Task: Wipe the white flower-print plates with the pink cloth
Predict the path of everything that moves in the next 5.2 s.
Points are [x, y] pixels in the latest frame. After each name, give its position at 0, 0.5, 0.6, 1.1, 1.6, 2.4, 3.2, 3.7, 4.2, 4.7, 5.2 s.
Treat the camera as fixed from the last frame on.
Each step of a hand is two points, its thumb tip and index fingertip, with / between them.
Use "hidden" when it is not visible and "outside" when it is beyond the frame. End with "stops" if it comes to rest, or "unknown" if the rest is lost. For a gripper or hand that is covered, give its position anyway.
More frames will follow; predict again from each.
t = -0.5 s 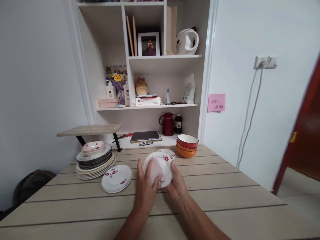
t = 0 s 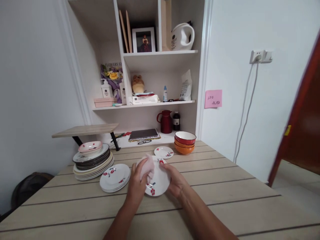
pink cloth: [146, 168] [143, 167] [144, 167] [159, 176] [149, 168] [156, 170] [159, 171] [149, 171] [148, 170] [154, 172] [155, 167]
left hand: [144, 172]/[146, 160] [142, 170]/[144, 160] [144, 171]/[145, 160] [157, 180]/[161, 168] [147, 172]/[145, 160] [158, 179]/[156, 165] [156, 178]/[160, 167] [149, 176]/[148, 164] [148, 174]/[146, 161] [154, 178]/[155, 163] [154, 175]/[154, 167]
right hand: [159, 165]/[154, 163] [156, 163]/[147, 165] [157, 162]/[147, 163] [160, 161]/[153, 164] [162, 160]/[151, 161] [164, 159]/[154, 160] [164, 160]/[155, 162] [163, 161]/[153, 161] [157, 164]/[149, 167] [159, 163]/[151, 165] [164, 159]/[154, 160]

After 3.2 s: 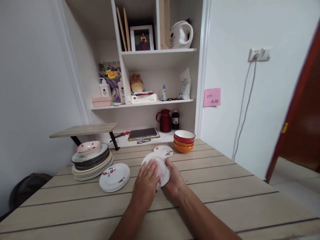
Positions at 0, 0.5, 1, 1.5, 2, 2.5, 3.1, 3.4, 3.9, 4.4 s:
white flower-print plate: [155, 170] [155, 172] [151, 179] [152, 175] [155, 170] [153, 175] [152, 176] [153, 172] [154, 175] [153, 177]
pink cloth: [158, 169] [149, 170] [148, 169] [154, 171] [155, 166] [152, 170] [146, 170] [161, 174] [153, 170] [146, 169]
left hand: [156, 177]/[160, 166] [149, 175]/[148, 163] [148, 173]/[146, 160] [154, 177]/[154, 162] [153, 174]/[154, 166] [149, 173]/[149, 161] [145, 173]/[144, 163] [158, 180]/[162, 167] [149, 175]/[150, 162] [145, 173]/[144, 160]
right hand: [164, 159]/[155, 161] [162, 160]/[153, 160] [157, 163]/[149, 166] [159, 162]/[151, 164] [164, 158]/[154, 159] [160, 160]/[151, 161] [159, 162]/[151, 164] [163, 160]/[155, 162] [160, 161]/[151, 163] [159, 162]/[151, 164]

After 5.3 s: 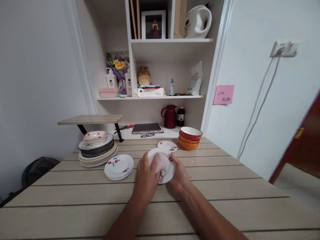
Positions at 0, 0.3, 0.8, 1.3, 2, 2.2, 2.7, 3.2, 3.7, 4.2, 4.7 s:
white flower-print plate: [161, 166] [155, 166] [163, 164] [157, 169] [155, 175] [156, 172] [159, 163] [161, 165] [157, 170] [155, 166] [162, 163]
pink cloth: [161, 164] [164, 169] [161, 164] [146, 161] [152, 162] [153, 160] [169, 165] [159, 163] [157, 161] [166, 169] [164, 164]
left hand: [155, 170]/[157, 155] [162, 173]/[166, 160] [153, 170]/[156, 156] [146, 165]/[145, 153] [148, 166]/[148, 152] [151, 165]/[152, 155] [169, 176]/[174, 165] [159, 168]/[160, 157] [155, 167]/[156, 154] [166, 176]/[171, 163] [159, 171]/[161, 158]
right hand: [169, 154]/[160, 154] [166, 155]/[159, 157] [172, 153]/[164, 151] [164, 156]/[157, 158] [161, 158]/[154, 161] [162, 156]/[154, 159] [170, 153]/[160, 156] [169, 153]/[158, 153] [164, 155]/[155, 156] [167, 154]/[158, 157] [171, 153]/[161, 152]

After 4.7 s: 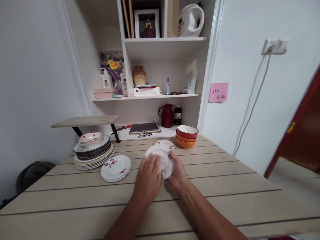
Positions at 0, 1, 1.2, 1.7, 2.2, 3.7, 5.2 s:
white flower-print plate: [159, 163] [152, 166] [155, 168] [158, 163] [155, 168] [155, 168] [155, 163]
pink cloth: [161, 163] [163, 169] [155, 163] [161, 163] [152, 161] [147, 159] [167, 169]
left hand: [156, 171]/[157, 158] [161, 175]/[166, 161] [150, 168]/[154, 155] [159, 172]/[164, 163] [150, 167]/[153, 155] [148, 165]/[150, 158] [164, 176]/[170, 164]
right hand: [167, 152]/[158, 152] [163, 154]/[155, 157] [162, 155]/[154, 156] [168, 151]/[159, 152] [162, 154]/[153, 154] [163, 154]/[152, 155] [167, 152]/[157, 155]

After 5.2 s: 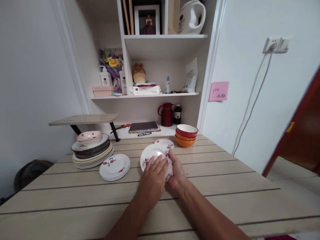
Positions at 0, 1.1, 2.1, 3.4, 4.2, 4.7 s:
white flower-print plate: [154, 161] [154, 165] [159, 160] [161, 160] [161, 159] [156, 163]
pink cloth: [166, 167] [153, 159] [148, 156] [160, 164] [161, 161] [161, 167]
left hand: [164, 175]/[169, 163] [151, 164]/[153, 159] [149, 162]/[151, 154] [167, 175]/[168, 161] [161, 170]/[162, 159] [168, 179]/[170, 163]
right hand: [166, 151]/[156, 153] [164, 152]/[153, 151] [170, 147]/[158, 146] [171, 149]/[161, 149] [171, 149]/[162, 147] [167, 152]/[158, 154]

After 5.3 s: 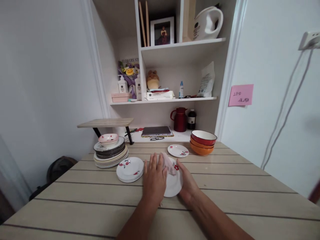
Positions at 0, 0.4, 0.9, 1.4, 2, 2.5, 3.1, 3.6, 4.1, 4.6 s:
white flower-print plate: [169, 177] [172, 169] [175, 166] [168, 175] [179, 162] [172, 172] [178, 162] [170, 173] [174, 169] [170, 173]
pink cloth: [166, 165] [180, 174] [173, 165] [159, 160] [168, 177] [161, 168] [176, 174] [169, 170] [166, 165] [165, 163]
left hand: [165, 169]/[163, 155] [185, 186]/[186, 169] [172, 172]/[171, 159] [159, 163]/[156, 152] [167, 168]/[165, 170] [160, 164]/[158, 153] [182, 183]/[186, 168] [175, 176]/[175, 159] [166, 168]/[166, 155] [168, 168]/[168, 163]
right hand: [174, 161]/[164, 161] [182, 157]/[172, 160] [186, 154]/[176, 151] [175, 159]/[165, 161] [193, 154]/[182, 151] [180, 157]/[169, 157] [189, 154]/[178, 153] [178, 159]/[168, 159] [183, 156]/[172, 154] [178, 158]/[168, 158]

